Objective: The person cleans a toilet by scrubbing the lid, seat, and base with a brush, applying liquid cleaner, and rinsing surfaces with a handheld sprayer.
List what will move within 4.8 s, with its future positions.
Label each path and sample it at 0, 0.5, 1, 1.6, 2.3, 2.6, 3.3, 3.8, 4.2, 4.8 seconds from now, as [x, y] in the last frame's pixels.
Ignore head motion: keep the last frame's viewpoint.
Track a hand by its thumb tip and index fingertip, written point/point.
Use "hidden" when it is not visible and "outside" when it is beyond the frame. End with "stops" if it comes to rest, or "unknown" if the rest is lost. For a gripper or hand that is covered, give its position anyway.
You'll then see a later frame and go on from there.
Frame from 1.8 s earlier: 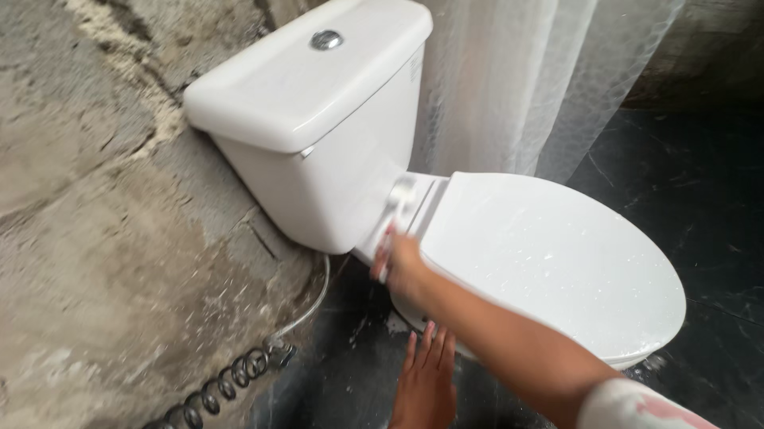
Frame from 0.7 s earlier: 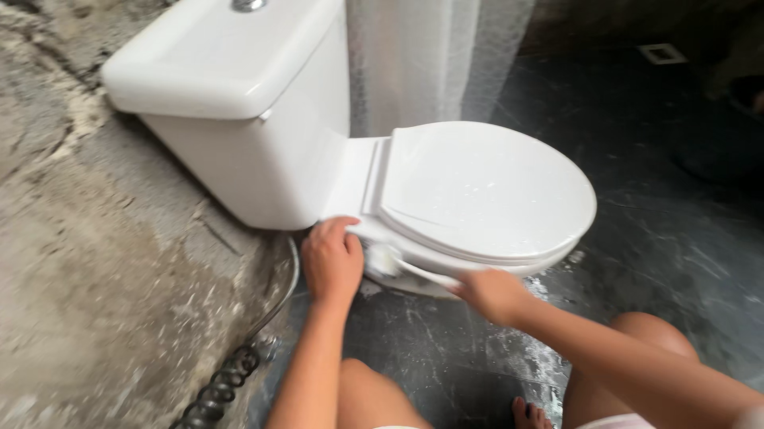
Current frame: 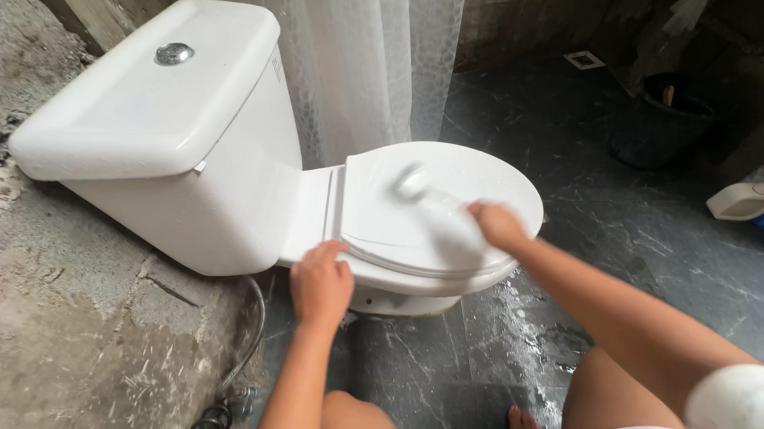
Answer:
white scrub brush: [444, 199] [431, 154] [378, 164] [355, 158] [357, 222] [360, 211] [386, 181] [407, 160] [467, 148] [402, 220]
left hand: [339, 263]/[343, 251] [372, 275]/[364, 243] [377, 280]/[367, 244] [383, 282]/[367, 240] [386, 276]/[369, 236] [382, 282]/[368, 237] stops
right hand: [471, 208]/[464, 216] [445, 166]/[455, 183] [403, 166]/[406, 173] [362, 157]/[381, 161] [386, 208]/[399, 210] [395, 202]/[405, 208] [419, 183]/[420, 184] [430, 168]/[435, 171] [446, 209]/[443, 190] [458, 212]/[453, 202]

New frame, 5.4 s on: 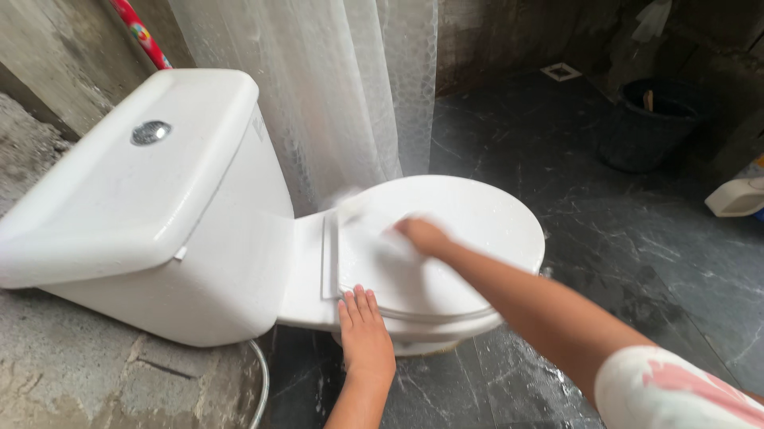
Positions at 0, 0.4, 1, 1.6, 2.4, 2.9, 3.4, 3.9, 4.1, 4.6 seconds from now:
white scrub brush: [372, 220] [371, 222] [441, 212] [446, 222] [470, 288] [548, 273] [567, 277] [525, 273] [507, 247] [473, 247]
left hand: [375, 338]/[366, 292] [376, 339]/[367, 287] [369, 335]/[357, 290] [332, 296]/[326, 262] [331, 290]/[328, 264] [344, 288]/[341, 269] [359, 289]/[359, 268] [361, 281]/[361, 260] [367, 286]/[368, 272] [390, 304]/[389, 299]
right hand: [403, 226]/[403, 226] [396, 231]/[411, 239] [462, 227]/[458, 231] [464, 239]/[469, 259] [506, 294]/[536, 303] [582, 286]/[584, 292] [593, 293]/[599, 307] [560, 286]/[554, 295] [538, 264]/[545, 277] [501, 252]/[508, 262]

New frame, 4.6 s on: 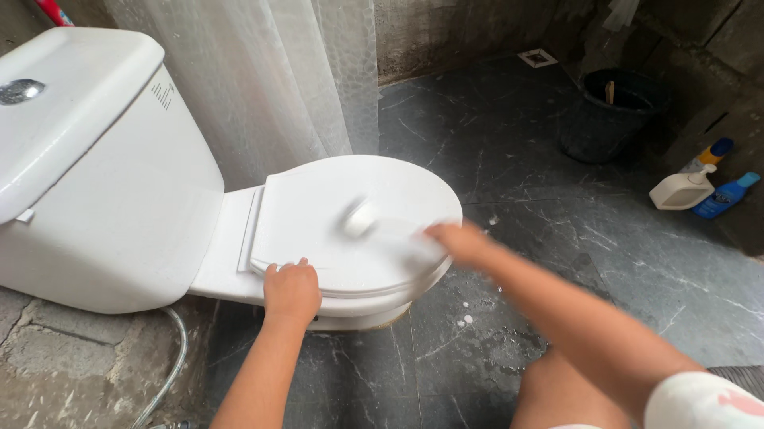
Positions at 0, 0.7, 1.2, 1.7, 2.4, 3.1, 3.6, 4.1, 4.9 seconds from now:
white scrub brush: [396, 228] [427, 255] [440, 272] [366, 223] [445, 222] [461, 276] [332, 196] [484, 234] [505, 274]
left hand: [306, 284]/[307, 279] [331, 301]/[312, 294] [327, 299]/[315, 291] [329, 300]/[318, 290] [314, 297]/[317, 292] [313, 290]/[317, 289] [314, 291]/[318, 286] [327, 298]/[318, 288] [428, 277]/[424, 261]
right hand: [421, 233]/[432, 243] [460, 263]/[476, 274] [473, 282]/[491, 296] [406, 217]/[410, 222] [473, 227]/[485, 242] [494, 298]/[512, 307] [351, 208]/[356, 208] [510, 256]/[521, 273] [536, 306]/[536, 330]

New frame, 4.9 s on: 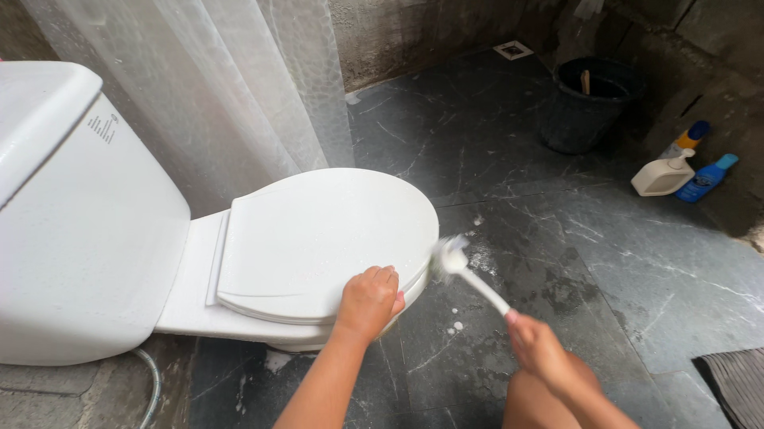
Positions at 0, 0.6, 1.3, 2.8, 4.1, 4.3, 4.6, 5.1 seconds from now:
white scrub brush: [479, 284] [372, 160] [23, 124] [207, 151] [239, 225] [248, 277] [249, 263] [259, 257]
white toilet lid: [330, 243] [129, 147] [92, 179] [83, 186] [84, 185] [81, 176] [83, 173] [84, 181]
left hand: [399, 295]/[394, 278] [54, 188]/[44, 183] outside outside outside outside outside outside
right hand: [511, 315]/[512, 339] [407, 196]/[398, 202] [102, 188]/[100, 173] [203, 147]/[198, 152] [236, 235]/[235, 254] [251, 291]/[244, 309] [257, 287]/[256, 304] [266, 269]/[275, 285]

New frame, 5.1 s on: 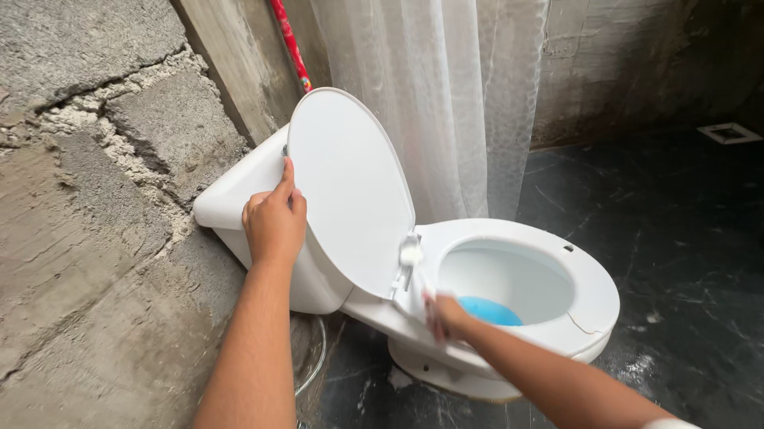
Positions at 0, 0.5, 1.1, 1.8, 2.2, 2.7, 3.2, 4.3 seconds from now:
white scrub brush: [421, 279] [357, 233] [403, 318] [363, 221] [374, 212] [398, 255] [344, 135] [381, 148]
right hand: [424, 291]/[429, 307] [368, 273]/[359, 292] [400, 331]/[390, 351] [363, 262]/[354, 270] [382, 239]/[374, 257] [401, 275]/[389, 288] [339, 154]/[336, 184] [381, 166]/[376, 184]

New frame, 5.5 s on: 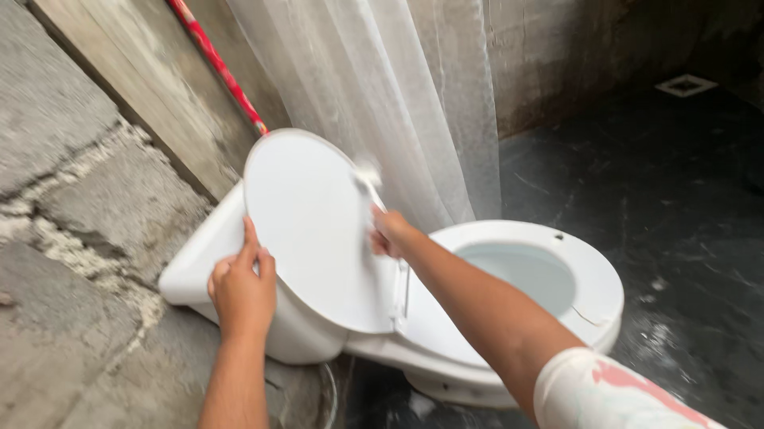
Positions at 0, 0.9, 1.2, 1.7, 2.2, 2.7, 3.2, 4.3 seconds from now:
white scrub brush: [375, 198] [449, 296] [457, 249] [436, 258] [472, 247] [433, 290] [379, 335] outside
white toilet lid: [320, 231] [319, 227] [318, 226] [319, 231] [310, 221] [318, 217] [262, 259] [262, 259]
left hand: [265, 249]/[250, 218] [264, 247]/[251, 216] [264, 248]/[251, 217] [264, 248]/[249, 215] [259, 244]/[243, 212] [270, 236]/[256, 203] [279, 384]/[263, 365] outside
right hand: [372, 204]/[374, 220] [468, 314]/[472, 325] [483, 252]/[494, 259] [461, 263]/[472, 272] [490, 266]/[500, 279] [456, 304]/[474, 321] [411, 345]/[441, 357] outside

